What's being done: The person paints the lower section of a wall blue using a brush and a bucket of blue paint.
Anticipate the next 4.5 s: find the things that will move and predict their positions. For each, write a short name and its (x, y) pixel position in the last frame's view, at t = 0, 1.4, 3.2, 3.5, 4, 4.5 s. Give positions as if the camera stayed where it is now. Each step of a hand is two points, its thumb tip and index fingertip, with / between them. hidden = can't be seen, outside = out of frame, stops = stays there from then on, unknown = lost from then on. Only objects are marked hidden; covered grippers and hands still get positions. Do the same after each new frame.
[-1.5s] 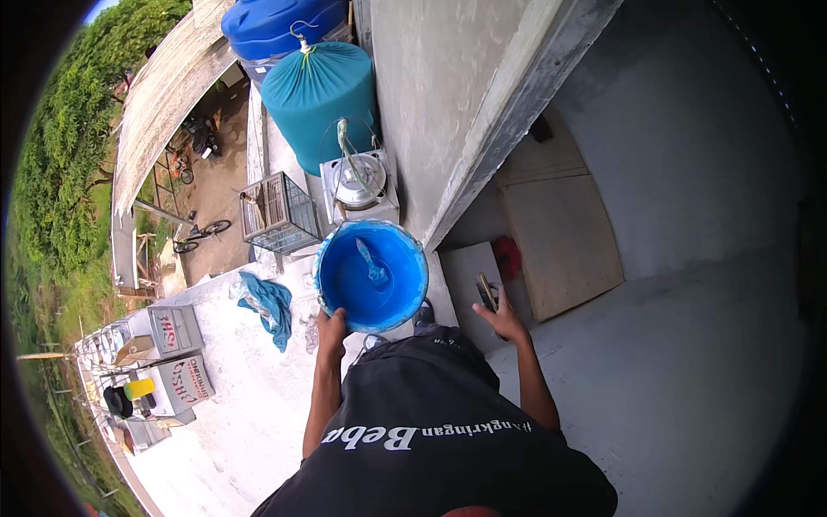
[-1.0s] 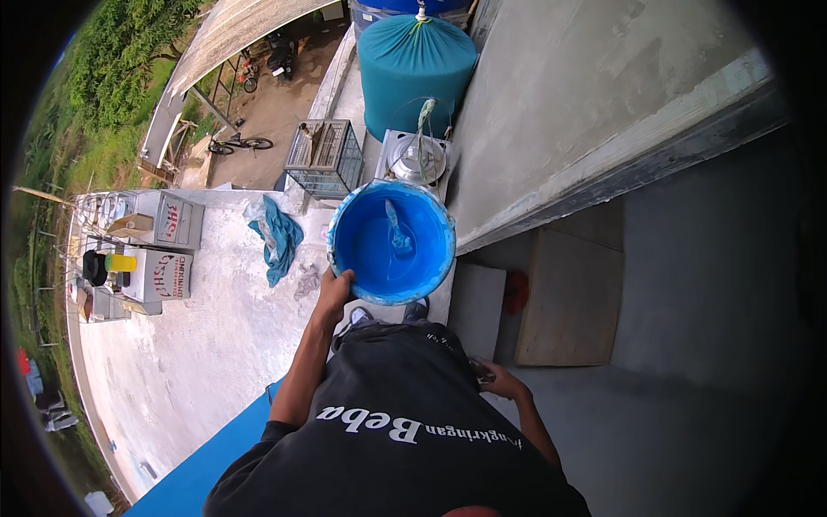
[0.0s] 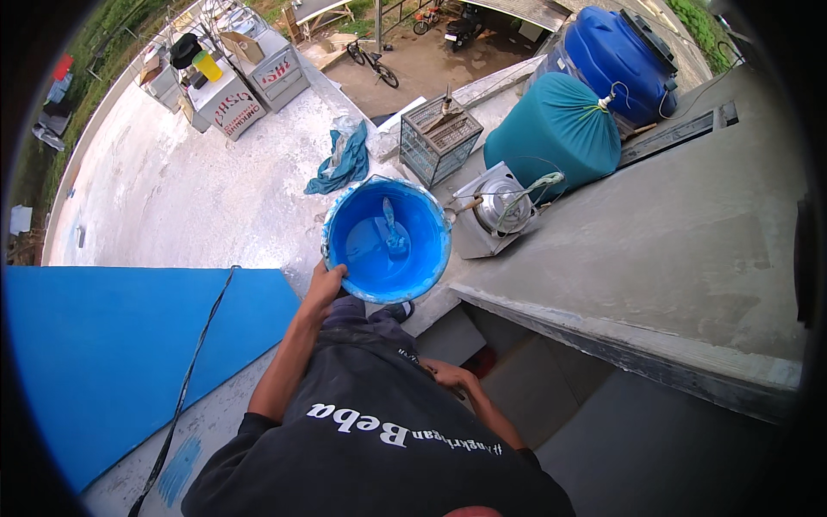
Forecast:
blue paint bucket: (388, 240) (213, 176) (104, 320) (92, 330) (79, 328) (76, 336)
paintbrush coated in blue paint: (392, 229) (208, 166) (94, 317) (85, 324) (72, 327) (69, 330)
left hand: (345, 269)/(348, 263) (207, 219)/(209, 216) (112, 323)/(116, 327) (98, 334)/(101, 336) (84, 333)/(87, 336) (80, 337)/(83, 341)
right hand: (427, 386)/(410, 362) (239, 174)/(248, 171) (91, 316)/(94, 309) (82, 325)/(85, 319) (71, 330)/(71, 323) (67, 332)/(68, 327)

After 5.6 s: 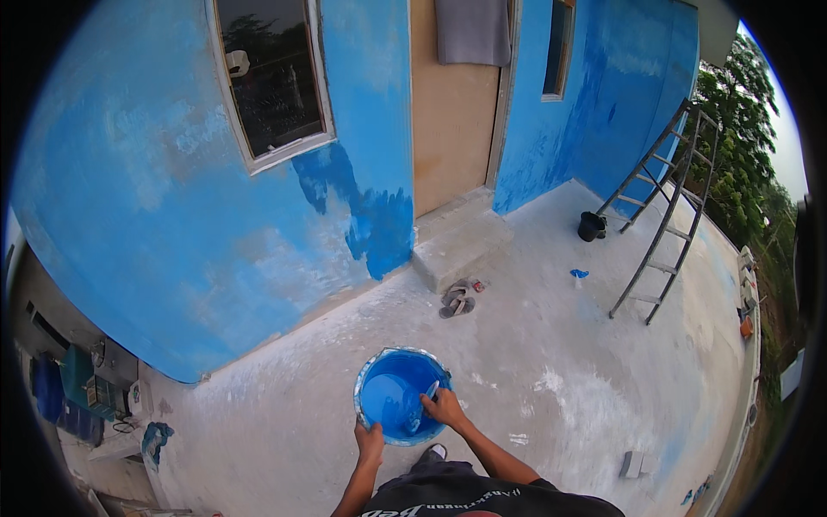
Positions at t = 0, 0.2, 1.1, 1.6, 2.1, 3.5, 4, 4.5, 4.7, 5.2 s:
blue paint bucket: (402, 396) (399, 421) (382, 459) (391, 465) (380, 472) (346, 399) (324, 349) (298, 298) (296, 283) (293, 259)
paintbrush coated in blue paint: (421, 406) (419, 419) (402, 466) (388, 483) (399, 474) (352, 411) (343, 353) (337, 280) (346, 254) (339, 174)
left hand: (378, 427)/(373, 411) (378, 453)/(369, 438) (369, 494)/(354, 480) (374, 496)/(361, 479) (367, 505)/(353, 491) (331, 432)/(322, 417) (307, 377)/(301, 366) (278, 319)/(275, 312) (278, 304)/(275, 299) (278, 277)/(274, 275)
right hand: (422, 395)/(431, 404) (413, 411)/(426, 412) (395, 462)/(406, 463) (382, 484)/(393, 478) (390, 471)/(404, 471) (346, 410)/(357, 409) (342, 344)/(351, 349) (353, 278)/(349, 283) (360, 258)/(356, 259) (349, 177)/(347, 179)

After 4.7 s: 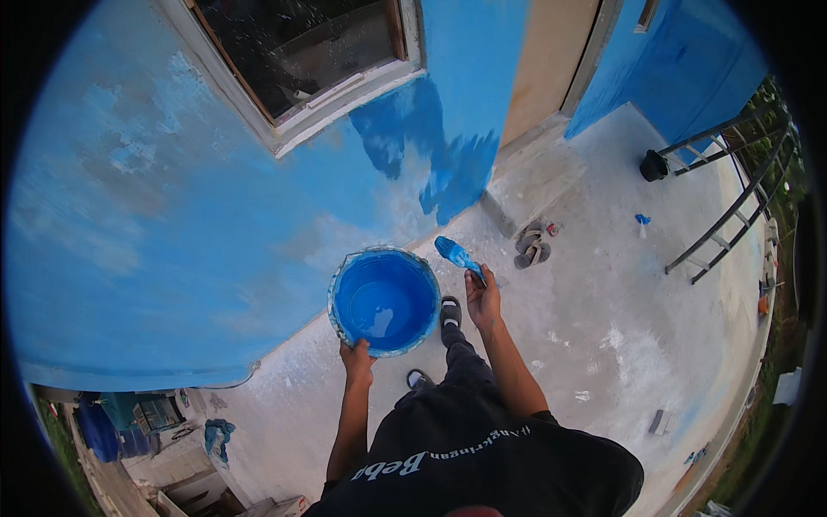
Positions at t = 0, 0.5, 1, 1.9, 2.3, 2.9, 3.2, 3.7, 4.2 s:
blue paint bucket: (384, 301) (369, 262) (373, 255) stops
paintbrush coated in blue paint: (461, 258) (429, 118) (433, 137) (430, 102) (427, 156) (434, 124) (439, 120) (437, 162) (423, 113)
left hand: (367, 343)/(355, 328) (357, 304)/(345, 293) (359, 290)/(349, 281) (367, 287)/(357, 279) stops
right hand: (485, 267)/(478, 268) (450, 126)/(442, 125) (450, 139)/(444, 140) (453, 106)/(446, 107) (443, 155)/(438, 157) (454, 129)/(447, 129) (459, 121)/(452, 121) (451, 161)/(446, 161) (446, 120)/(438, 118)

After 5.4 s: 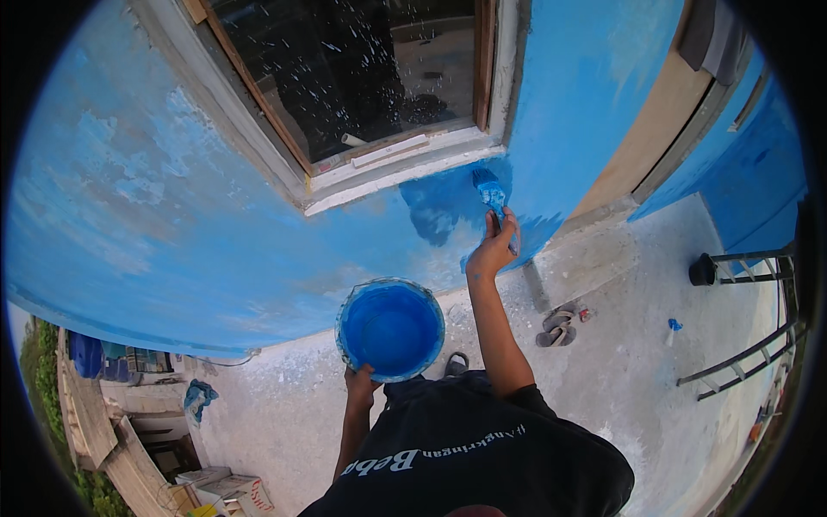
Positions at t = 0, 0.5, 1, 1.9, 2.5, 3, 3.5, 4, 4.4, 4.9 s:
blue paint bucket: (390, 330) (393, 334) (393, 336) (391, 332) (368, 337) (335, 342) (334, 340) (338, 342) (334, 345) (341, 342)
paintbrush coated in blue paint: (494, 198) (491, 192) (429, 212) (423, 219) (420, 219) (423, 219) (429, 249) (427, 234) (425, 204) (434, 243)
left hand: (371, 367)/(364, 352) (373, 371)/(366, 357) (375, 374)/(367, 358) (372, 369)/(366, 353) (348, 374)/(342, 358) (316, 377)/(313, 361) (312, 373)/(310, 357) (316, 376)/(314, 360) stops
right hand: (513, 220)/(506, 210) (515, 213)/(505, 203) (457, 223)/(445, 218) (452, 232)/(441, 225) (437, 236)/(431, 227) (444, 245)/(438, 232) (445, 253)/(442, 249) (446, 249)/(444, 242) (445, 223)/(443, 211) (451, 249)/(449, 248)

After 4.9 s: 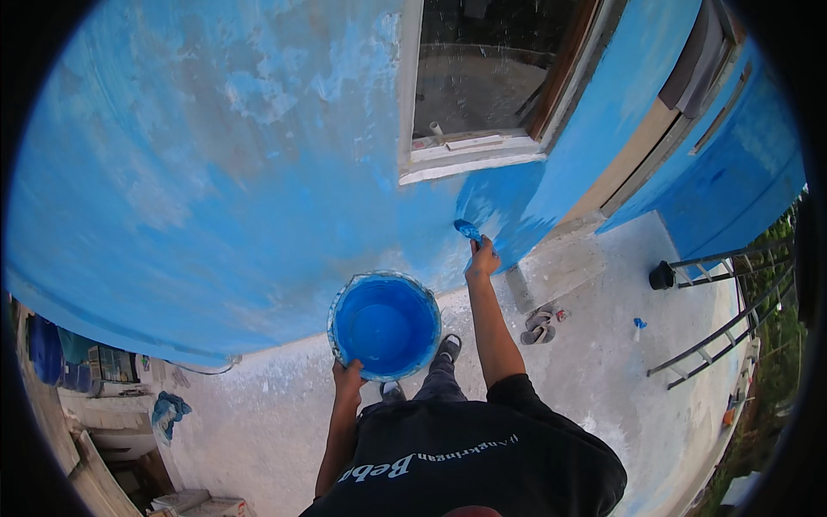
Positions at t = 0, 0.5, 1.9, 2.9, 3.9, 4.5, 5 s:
blue paint bucket: (384, 326) (390, 328) (390, 330) (385, 331) (379, 332) (381, 334) (370, 336)
paintbrush coated in blue paint: (470, 231) (473, 225) (461, 223) (476, 200) (469, 201) (470, 192) (434, 256)
right hand: (487, 236)/(482, 236) (489, 234)/(485, 232) (479, 233)/(474, 228) (496, 212)/(489, 208) (487, 217)/(480, 212) (494, 209)/(484, 202) (463, 262)/(453, 259)

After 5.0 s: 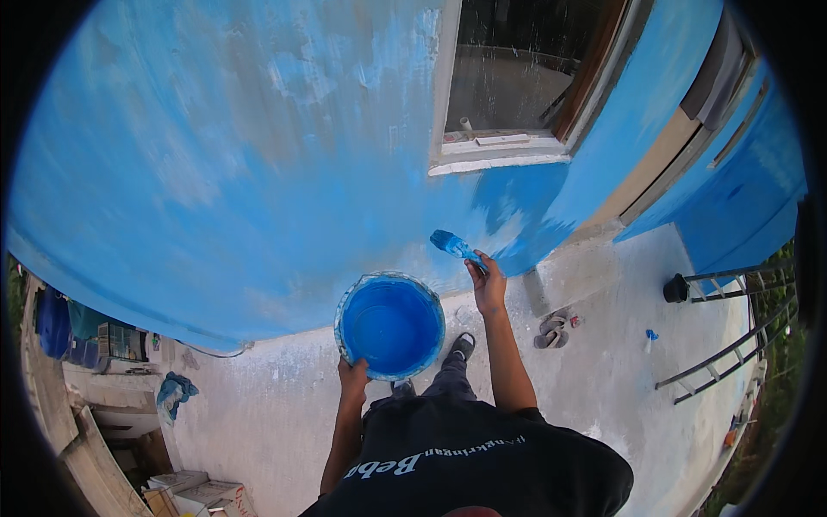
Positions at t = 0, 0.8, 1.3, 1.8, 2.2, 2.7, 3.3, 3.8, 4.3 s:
blue paint bucket: (389, 326) (418, 325) (413, 326) (410, 321) (411, 320) (405, 322) (412, 325) (403, 314) (396, 306)
paintbrush coated in blue paint: (459, 249) (430, 325) (426, 328) (406, 314) (384, 331) (415, 305) (395, 320) (422, 311) (488, 216)
left hand: (366, 361)/(358, 345) (383, 359)/(380, 339) (379, 358)/(374, 338) (373, 351)/(372, 332) (370, 350)/(371, 334) (365, 351)/(364, 329) (372, 354)/(371, 335) (372, 349)/(368, 332) (368, 346)/(359, 329)
right hand: (487, 257)/(477, 254) (430, 329)/(430, 322) (423, 330)/(423, 326) (407, 318)/(406, 310) (385, 336)/(381, 325) (415, 315)/(416, 306) (397, 324)/(396, 318) (440, 308)/(432, 306) (507, 235)/(500, 228)

